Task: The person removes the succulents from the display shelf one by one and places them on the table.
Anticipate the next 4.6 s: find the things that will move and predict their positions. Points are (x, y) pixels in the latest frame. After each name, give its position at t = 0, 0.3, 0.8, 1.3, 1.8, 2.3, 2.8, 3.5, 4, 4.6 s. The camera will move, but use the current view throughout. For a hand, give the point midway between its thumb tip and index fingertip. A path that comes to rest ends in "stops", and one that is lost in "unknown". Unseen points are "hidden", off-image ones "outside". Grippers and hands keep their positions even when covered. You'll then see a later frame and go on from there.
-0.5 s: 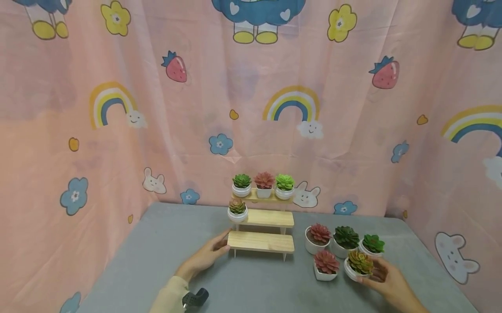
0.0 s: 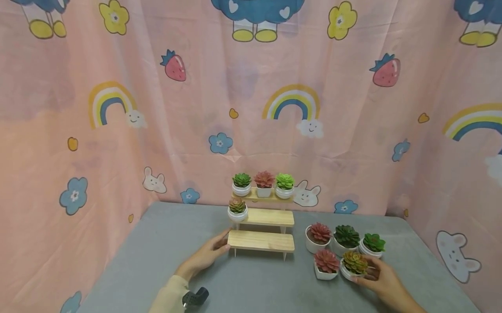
right hand: (360, 263) (360, 264) (365, 260) (359, 244) (332, 230) (311, 227) (289, 224) (262, 213) (251, 208) (245, 207)

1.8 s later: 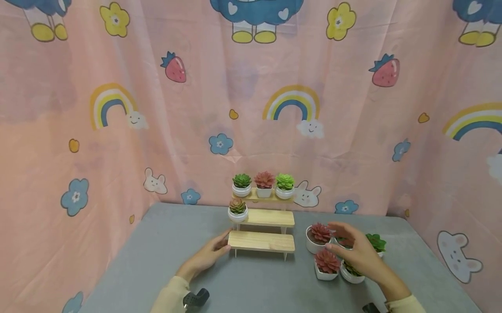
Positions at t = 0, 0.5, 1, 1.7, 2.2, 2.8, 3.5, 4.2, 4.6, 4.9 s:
orange-brown succulent in round white pot: (238, 210) (238, 210) (238, 210) (238, 210) (238, 210) (238, 210) (245, 212) (254, 220) (263, 224) (272, 229)
right hand: (332, 231) (311, 228) (289, 224) (262, 213) (251, 209) (245, 207) (250, 210) (260, 218) (268, 223) (278, 228)

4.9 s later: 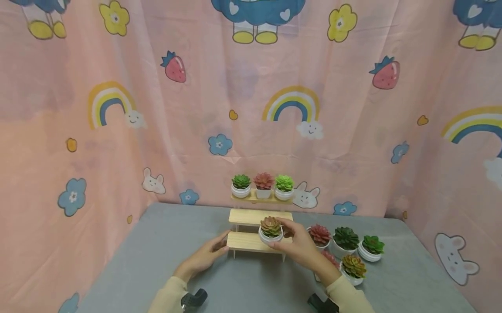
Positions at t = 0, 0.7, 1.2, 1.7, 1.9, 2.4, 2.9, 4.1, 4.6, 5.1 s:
orange-brown succulent in round white pot: (271, 230) (308, 243) (345, 253) (379, 261) (386, 263) (387, 274) (381, 276) stops
right hand: (277, 229) (313, 240) (352, 249) (385, 256) (391, 258) (391, 273) (387, 275) (392, 266) (389, 244) (367, 233)

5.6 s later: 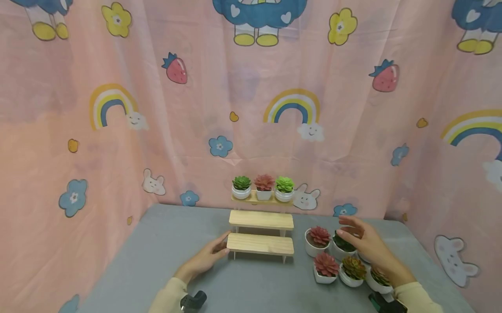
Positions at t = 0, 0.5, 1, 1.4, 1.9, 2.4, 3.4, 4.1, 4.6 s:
lime-green succulent in round white pot: (284, 189) (284, 189) (284, 189) (284, 189) (284, 189) (284, 188) (290, 190) (306, 204) (320, 230)
right hand: (343, 222) (324, 214) (314, 208) (307, 202) (297, 191) (291, 188) (294, 191) (309, 205) (322, 228)

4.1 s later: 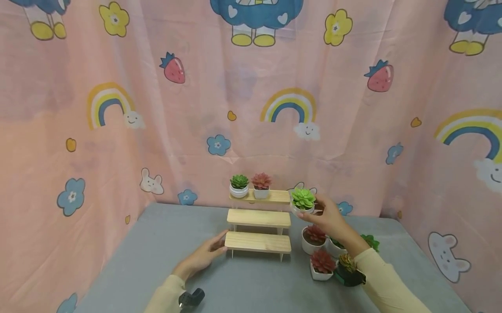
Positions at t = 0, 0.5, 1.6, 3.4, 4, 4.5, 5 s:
lime-green succulent in round white pot: (303, 203) (316, 227) (330, 280) (329, 296) stops
right hand: (306, 203) (319, 226) (336, 277) (338, 283) (345, 265) (328, 235) (309, 218)

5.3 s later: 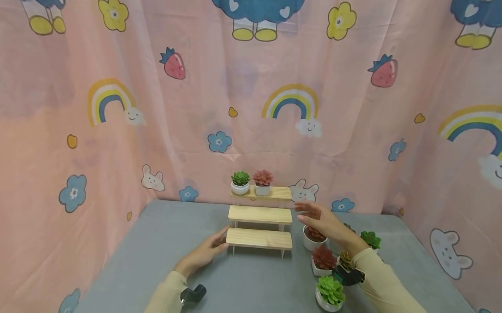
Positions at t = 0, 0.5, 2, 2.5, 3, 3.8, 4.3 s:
pink succulent in angular white pot: (263, 182) (263, 182) (264, 182) (266, 184) (274, 186) (297, 205) (319, 225)
right hand: (303, 209) (294, 199) (269, 182) (272, 185) (282, 187) (303, 206) (325, 222)

